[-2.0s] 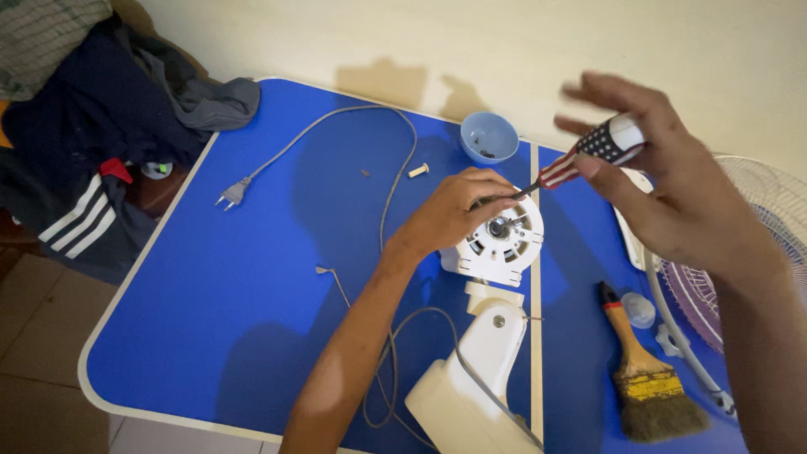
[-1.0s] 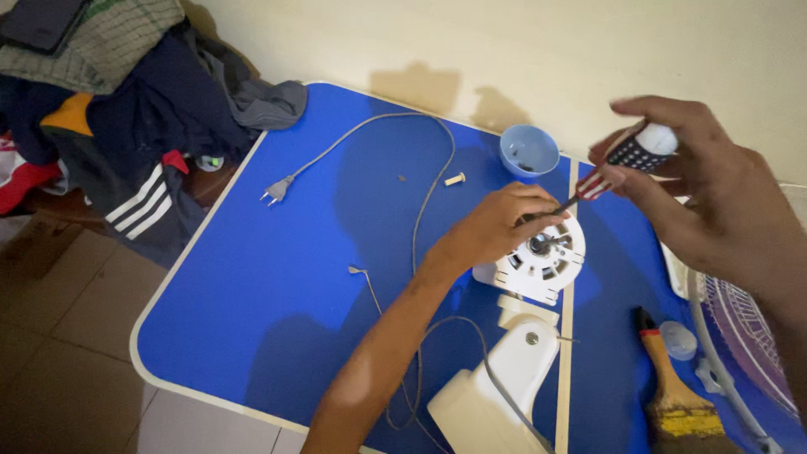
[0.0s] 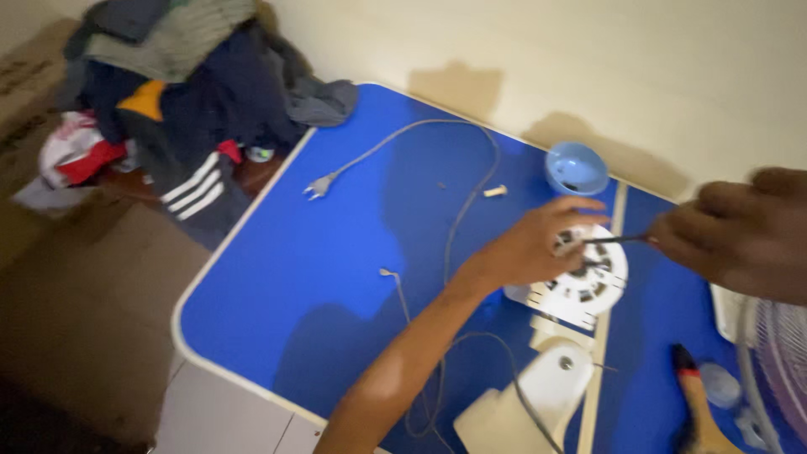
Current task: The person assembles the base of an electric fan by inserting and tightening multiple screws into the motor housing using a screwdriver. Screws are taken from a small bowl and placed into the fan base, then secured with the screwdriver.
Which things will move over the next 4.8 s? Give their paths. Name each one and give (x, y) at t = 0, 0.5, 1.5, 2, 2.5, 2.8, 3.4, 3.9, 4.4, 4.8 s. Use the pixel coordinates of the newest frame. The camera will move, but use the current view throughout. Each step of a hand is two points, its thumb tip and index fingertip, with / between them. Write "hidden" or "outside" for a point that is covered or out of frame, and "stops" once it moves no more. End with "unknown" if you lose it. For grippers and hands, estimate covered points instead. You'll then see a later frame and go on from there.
flag-pattern screwdriver: (649, 238) (637, 241) (659, 251) (636, 265) hidden hidden hidden hidden hidden hidden
white fan body with motor housing: (561, 351) (566, 355) (568, 342) (571, 323) (569, 303) (570, 301) (571, 300) (573, 310) stops
left hand: (585, 251)/(607, 224) (587, 252)/(605, 220) (570, 272)/(584, 218) (539, 266)/(557, 220) (533, 261)/(553, 218) (536, 260)/(556, 219) (534, 258)/(556, 219) (535, 264)/(554, 221) stops
right hand: (687, 252)/(668, 229) (716, 240)/(685, 216) (667, 251)/(674, 260) (629, 238)/(643, 240) (570, 183)/(584, 157) (564, 196)/(575, 168) (560, 199)/(563, 187) (554, 202)/(555, 188) (558, 191)/(563, 182) (565, 178)/(569, 170)

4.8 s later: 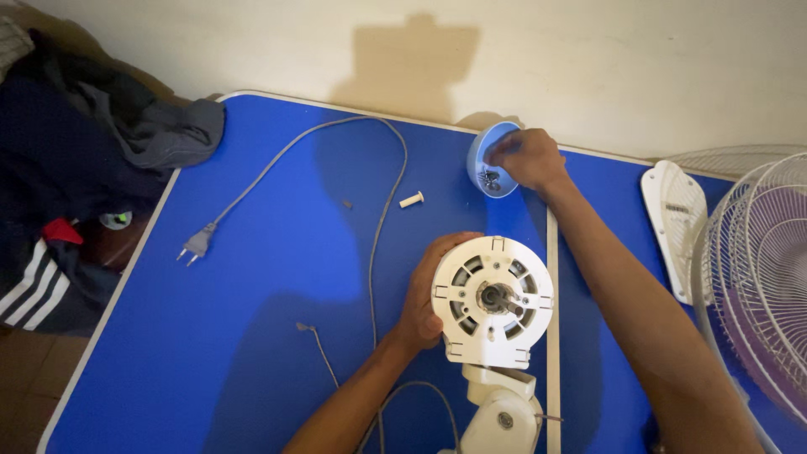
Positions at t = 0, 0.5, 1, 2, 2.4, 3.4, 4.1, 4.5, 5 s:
flag-pattern screwdriver: hidden hidden (583, 261) (583, 261) (583, 261) (583, 261) (733, 314) outside outside
white fan body with motor housing: (497, 359) (497, 362) (503, 380) (505, 394) (503, 393) (506, 392) (512, 426) (512, 434) (508, 431)
small blue bowl: (497, 159) (481, 145) stops
small metal screw: hidden hidden (614, 275) (503, 327) (500, 323) (504, 318) stops
left hand: (438, 319)/(470, 239) (439, 322)/(474, 242) (437, 322)/(474, 240) (442, 323)/(474, 240) (439, 321)/(476, 239) (447, 316)/(474, 236) (452, 313)/(488, 285) (481, 322)/(493, 310) (479, 318)/(503, 324)
right hand: (490, 165)/(494, 154) (489, 159)/(496, 151) (613, 272)/(620, 270) (520, 355)/(507, 338) (535, 353)/(501, 331) (595, 277)/(625, 250) (733, 288)/(806, 274) (792, 407)/outside (678, 377)/(775, 343)

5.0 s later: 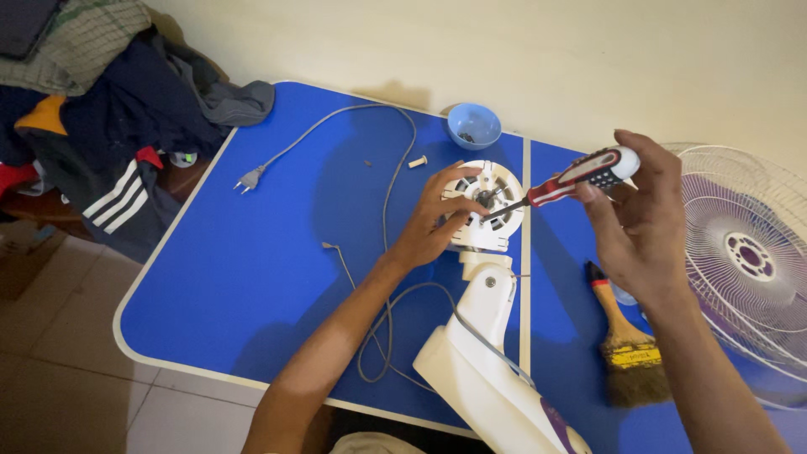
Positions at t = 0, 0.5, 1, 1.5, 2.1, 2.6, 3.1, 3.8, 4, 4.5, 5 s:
flag-pattern screwdriver: (570, 180) (543, 183) (522, 177) (530, 182) (536, 182) (537, 187) (538, 185) (534, 186) (530, 187) (520, 203) (525, 205)
left hand: (465, 218)/(482, 217) (466, 220)/(484, 217) (465, 220)/(485, 218) (464, 220)/(485, 217) (491, 230)/(489, 220) (494, 233)/(492, 219) (481, 223)/(489, 215) (466, 221)/(487, 218) stops
right hand: (583, 188)/(621, 141) (539, 189)/(564, 123) (524, 176)/(530, 98) (529, 174)/(553, 102) (527, 177)/(554, 88) (530, 180)/(550, 113) (530, 186)/(543, 123) (520, 191)/(545, 143) (522, 200)/(527, 143) (555, 218)/(538, 185) (549, 211)/(585, 199)

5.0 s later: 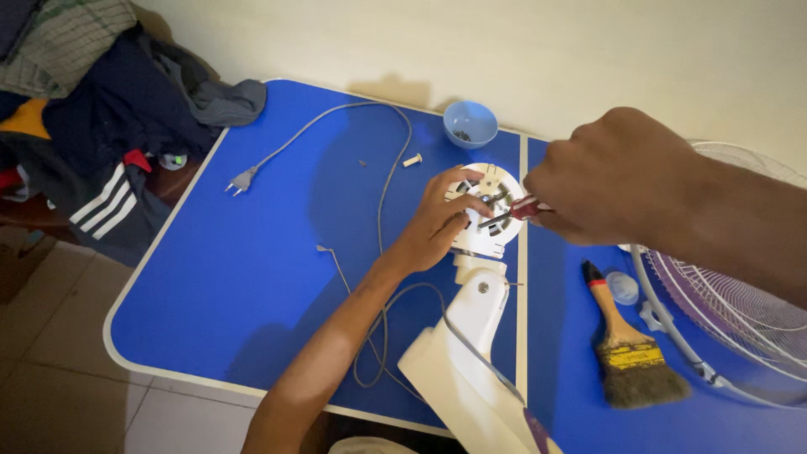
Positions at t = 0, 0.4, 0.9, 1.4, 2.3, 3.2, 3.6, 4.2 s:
flag-pattern screwdriver: (526, 208) (515, 211) (500, 216) (482, 220) (562, 258) (595, 297) stops
white fan body with motor housing: (477, 303) (482, 305) (478, 302) (480, 303) (481, 307) (480, 314) (491, 322) (499, 318)
left hand: (463, 224)/(485, 219) (463, 221)/(482, 216) (463, 218)/(484, 215) (462, 218)/(481, 211) (468, 223)/(456, 176) (460, 215)/(457, 181) (465, 220)/(453, 180) (470, 222)/(454, 165)
right hand: (551, 213)/(588, 200) (545, 221)/(556, 228) (538, 213)/(547, 213) (537, 217)/(536, 223) (553, 263)/(564, 262) (472, 302)/(475, 269) (470, 304)/(499, 262) (487, 287)/(497, 260)

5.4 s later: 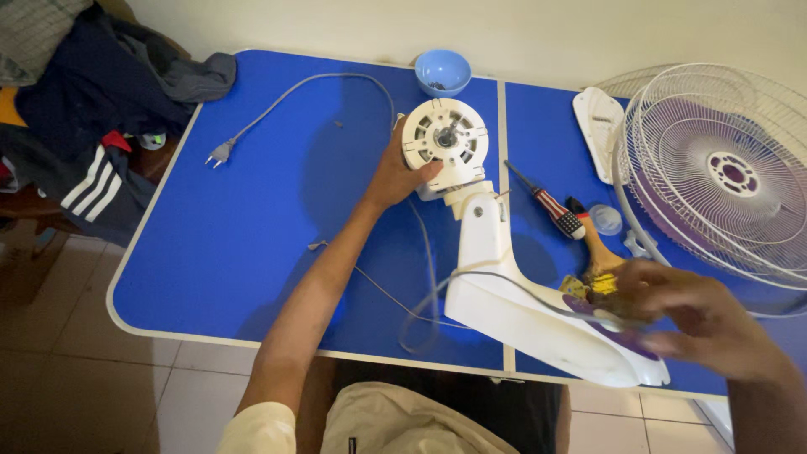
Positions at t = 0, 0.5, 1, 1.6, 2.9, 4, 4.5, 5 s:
white fan body with motor housing: (485, 246) (488, 249) (498, 243) (469, 188) (356, 121) (349, 116) stops
grey power cord with plug: (426, 240) (429, 291) (399, 275) stops
left hand: (441, 165)/(428, 117) (439, 168)/(426, 123) (438, 191)/(410, 120) (393, 154)/(338, 81) (298, 90)/(270, 48) (341, 173)/(325, 167) (395, 198)/(398, 164) (404, 191)/(394, 141)
right hand: (639, 345)/(634, 327) (652, 397)/(689, 396) (553, 356)/(579, 317) (552, 227)/(553, 199) (413, 181)/(429, 170) (422, 151)/(420, 143) stops

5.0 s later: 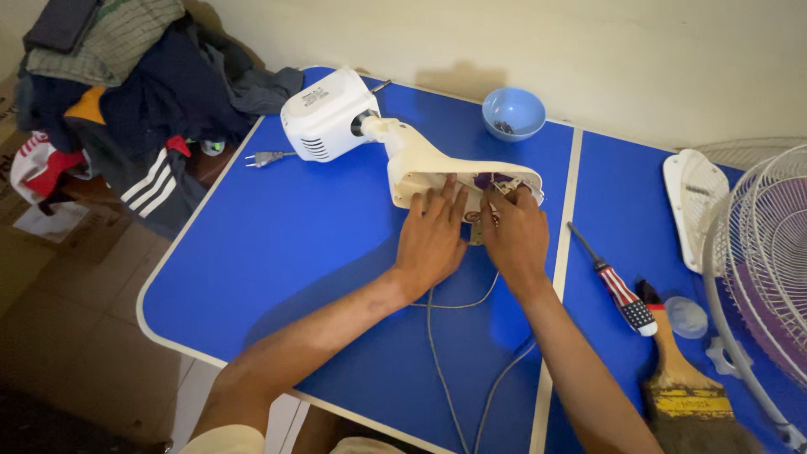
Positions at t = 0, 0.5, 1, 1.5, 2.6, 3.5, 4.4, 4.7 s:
small blue bowl: (513, 113) (513, 113) (513, 113) (533, 109) (577, 245) (586, 236) stops
left hand: (459, 239)/(457, 186) (454, 228)/(464, 192) (466, 234)/(471, 188) (476, 228)/(485, 197) (539, 265)/(534, 214) (553, 237)/(544, 199) (447, 203)/(447, 190) (447, 197)/(445, 177)
right hand: (485, 204)/(487, 192) (567, 189)/(565, 181) (557, 132)/(568, 131) (553, 127)/(552, 124) (579, 266)/(584, 244) (611, 234)/(621, 229) (466, 203)/(471, 193) (489, 213)/(495, 203)

